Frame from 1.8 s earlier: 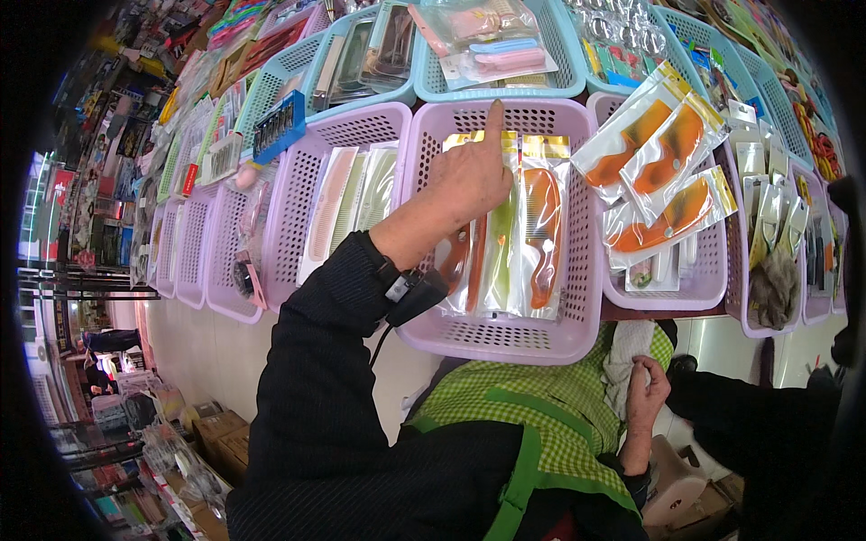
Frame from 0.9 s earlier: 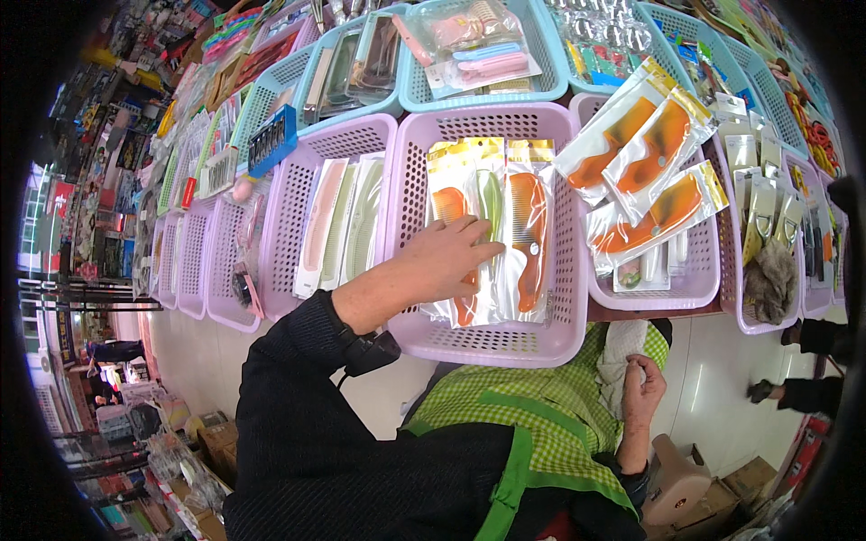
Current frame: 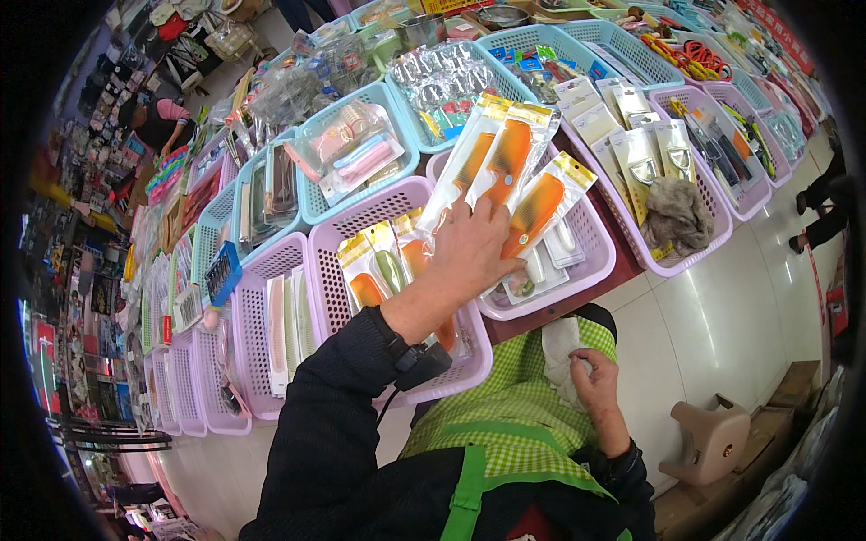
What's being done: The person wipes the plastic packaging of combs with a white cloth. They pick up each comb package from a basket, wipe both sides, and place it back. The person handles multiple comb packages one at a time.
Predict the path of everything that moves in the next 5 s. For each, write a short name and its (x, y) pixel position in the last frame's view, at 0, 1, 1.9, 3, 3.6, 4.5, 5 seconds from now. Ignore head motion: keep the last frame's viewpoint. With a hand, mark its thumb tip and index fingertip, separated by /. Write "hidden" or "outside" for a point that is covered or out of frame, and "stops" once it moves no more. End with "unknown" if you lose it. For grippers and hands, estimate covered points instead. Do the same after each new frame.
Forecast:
white cloth: (562, 354) (561, 353) (614, 410) (579, 405) (547, 380) (627, 337) (569, 359)
packaged orange comb: (509, 162) (505, 166) (589, 383) (584, 353) (587, 349) (575, 364) (581, 359)
left hand: (515, 265)/(498, 217) (481, 224)/(483, 220) (542, 415)/(542, 411) (547, 382)/(553, 369) (542, 390)/(550, 370) (537, 395)/(544, 373) (521, 347)/(546, 368)
right hand: (575, 361)/(574, 356) (576, 357)/(574, 354) (662, 367)/(631, 339) (583, 419)/(605, 379) (552, 418)/(551, 388) (631, 331)/(643, 317) (554, 391)/(555, 362)

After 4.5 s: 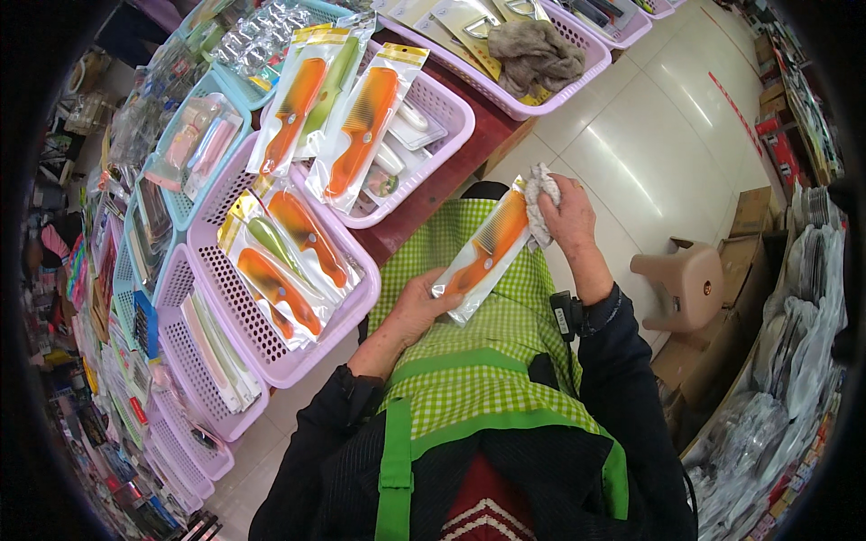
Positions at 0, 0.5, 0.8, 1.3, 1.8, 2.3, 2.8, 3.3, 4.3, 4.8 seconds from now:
white cloth: (540, 203) (477, 245) (479, 273) (519, 226) (512, 196) (474, 259) (494, 211) (474, 250) (573, 208) (497, 223)
packaged orange comb: (490, 249) (495, 242) (498, 234) (493, 244) (489, 242) (498, 229) (491, 241) (501, 229) (488, 243) (479, 249)
left hand: (463, 298)/(463, 272) (422, 254)/(464, 266) (422, 253)/(457, 262) (447, 276)/(457, 266) (443, 272)/(456, 265) (440, 270)/(452, 262) (429, 256)/(452, 254) (446, 275)/(444, 251) (423, 304)/(442, 263) (437, 287)/(454, 268)
right hand: (542, 195)/(549, 177) (478, 286)/(461, 254) (483, 334)/(450, 321) (531, 261)/(512, 234) (494, 248)/(477, 208) (500, 312)/(463, 289) (482, 274)/(462, 227) (505, 294)/(480, 261) (578, 226)/(577, 188) (488, 277)/(463, 243)

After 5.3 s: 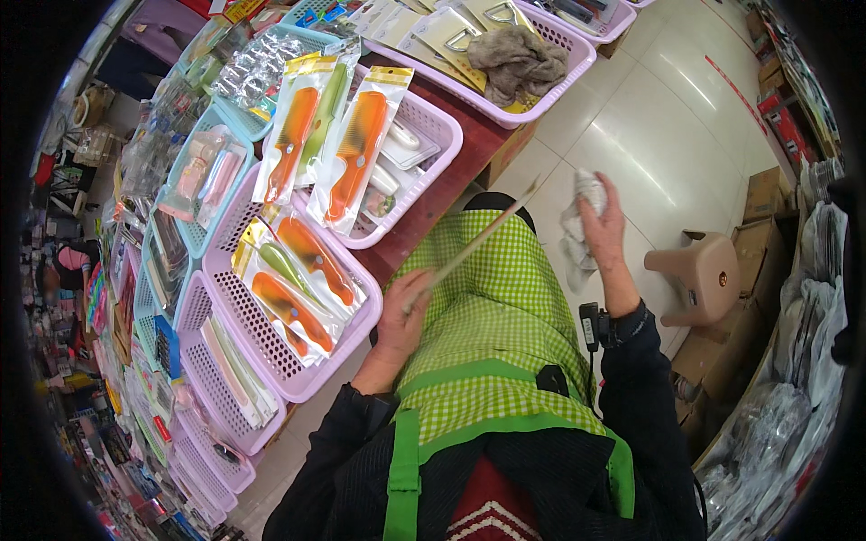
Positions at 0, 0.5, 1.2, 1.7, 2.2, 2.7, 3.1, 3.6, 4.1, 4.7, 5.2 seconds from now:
white cloth: (582, 223) (473, 273) (548, 235) (554, 220) (489, 270) (558, 229) (570, 210) (609, 187) (469, 253) (422, 277) (258, 260)
packaged orange comb: (471, 246) (504, 251) (491, 267) (488, 257) (492, 264) (487, 259) (493, 262) (510, 201) (434, 184) (353, 273) (338, 295)
left hand: (429, 293)/(430, 275) (442, 311)/(452, 295) (447, 297)/(452, 277) (437, 290)/(439, 285) (439, 299)/(445, 281) (439, 290)/(442, 285) (466, 304)/(467, 286) (470, 288)/(470, 262) (441, 322)/(433, 284) (343, 278)/(351, 252) (350, 304)/(337, 267)
right hand: (577, 200)/(592, 173) (468, 317)/(436, 291) (550, 245)/(547, 220) (553, 240)/(555, 197) (487, 293)/(462, 266) (548, 225)/(551, 206) (576, 199)/(575, 182) (656, 167)/(623, 144) (444, 241)/(441, 196) (407, 292)/(392, 236) (294, 298)/(246, 270)

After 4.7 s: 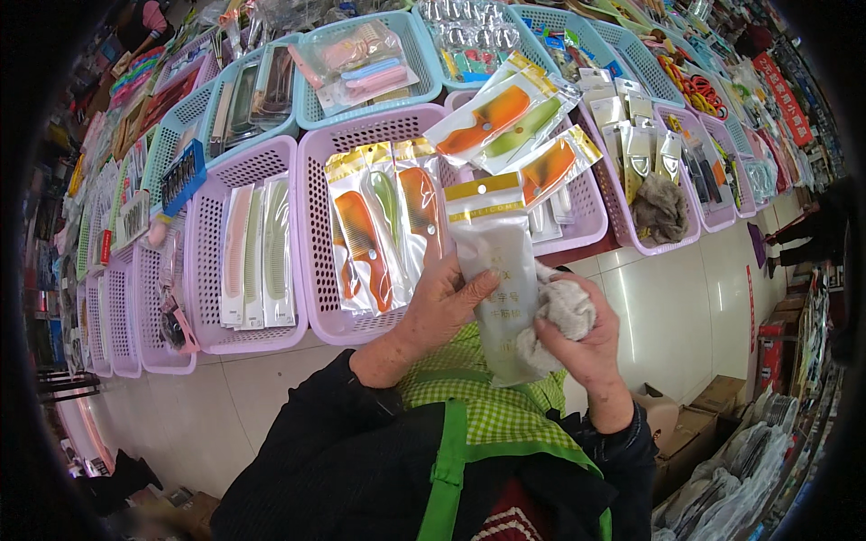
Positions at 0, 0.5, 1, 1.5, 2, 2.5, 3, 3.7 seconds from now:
white cloth: (559, 318) (460, 210) (561, 223) (448, 196) (527, 228) (478, 271) (477, 338) (506, 274)
packaged orange comb: (498, 275) (461, 278) (470, 268) (453, 295) (459, 260) (457, 245) (456, 234) (438, 272)
left hand: (496, 276)/(500, 256) (475, 296)/(482, 259) (478, 301)/(479, 267) (478, 310)/(482, 273) (465, 290)/(461, 248) (443, 264)/(429, 217) (391, 215)/(379, 180) (409, 211)/(428, 203)
right hand: (539, 321)/(555, 275) (460, 265)/(449, 210) (557, 195)/(565, 155) (445, 250)/(432, 216) (525, 202)/(528, 179) (468, 257)/(474, 217) (456, 338)/(444, 306) (489, 303)/(500, 234)

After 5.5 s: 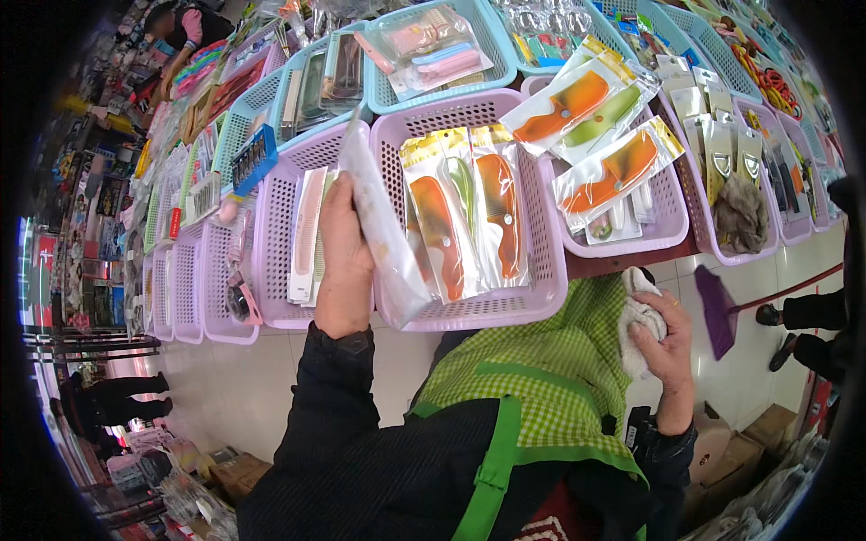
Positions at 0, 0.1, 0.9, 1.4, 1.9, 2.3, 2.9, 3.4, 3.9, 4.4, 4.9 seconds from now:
white cloth: (639, 322) (638, 321) (616, 316) (616, 315) (652, 313) (568, 274) (596, 226) (454, 278) (392, 224) (353, 317) (369, 228)
packaged orange comb: (382, 223) (390, 225) (498, 198) stops
packaged orange comb: (613, 173) (613, 173) (613, 173) (635, 170) (613, 184) (630, 215) (543, 284) (506, 261) (396, 284) (388, 269) (400, 292)
left hand: (344, 175)/(364, 172) (354, 171)/(373, 170) (501, 164)/(489, 134) (588, 209)/(575, 161) (577, 228)/(565, 199) (567, 296)/(572, 266) (501, 333)/(510, 301) (482, 334)/(489, 303) (407, 340)/(408, 304) (406, 357)/(401, 332) (415, 369)/(404, 332)
right hand: (629, 336)/(634, 301) (629, 327)/(635, 296) (612, 300)/(616, 282) (613, 301)/(616, 283) (662, 301)/(674, 280) (561, 319)/(565, 282) (587, 215)/(592, 183) (478, 327)/(448, 286) (404, 226)/(366, 186) (382, 348)/(343, 325) (381, 241)/(353, 214)

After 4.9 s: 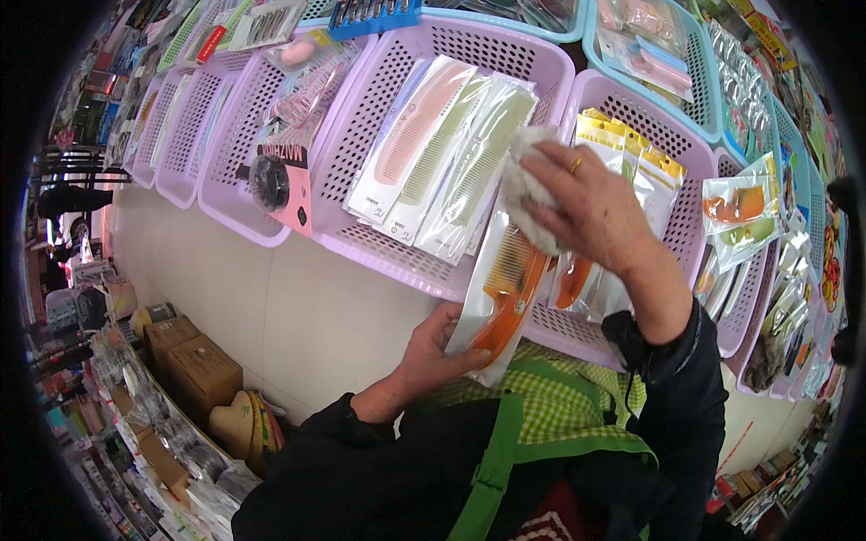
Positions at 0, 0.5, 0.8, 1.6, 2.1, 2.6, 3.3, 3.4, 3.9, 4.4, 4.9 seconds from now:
white cloth: (532, 189) (482, 290) (526, 215) (694, 333) (642, 334) (687, 308) (706, 314) (708, 318) (724, 433) (648, 390) (620, 369)
packaged orange comb: (511, 270) (512, 256) (501, 270) (669, 317) (671, 303) (678, 307) (671, 307) (674, 309) (690, 403) (634, 382) (636, 376)
left hand: (485, 358)/(482, 306) (481, 354)/(484, 314) (473, 350)/(480, 316) (612, 373)/(613, 345) (604, 334)/(613, 297) (612, 317)/(638, 295) (593, 314)/(634, 320) (600, 317)/(637, 319) (641, 395)/(663, 371) (620, 357)/(618, 360) (610, 323)/(608, 335)
right hand: (535, 211)/(523, 160) (498, 331)/(479, 288) (529, 238)/(517, 186) (678, 347)/(710, 313) (618, 374)/(646, 346) (678, 317)/(701, 292) (703, 312)/(723, 294) (704, 321)/(726, 302) (712, 434)/(742, 434) (642, 393)/(665, 381) (601, 385)/(621, 359)

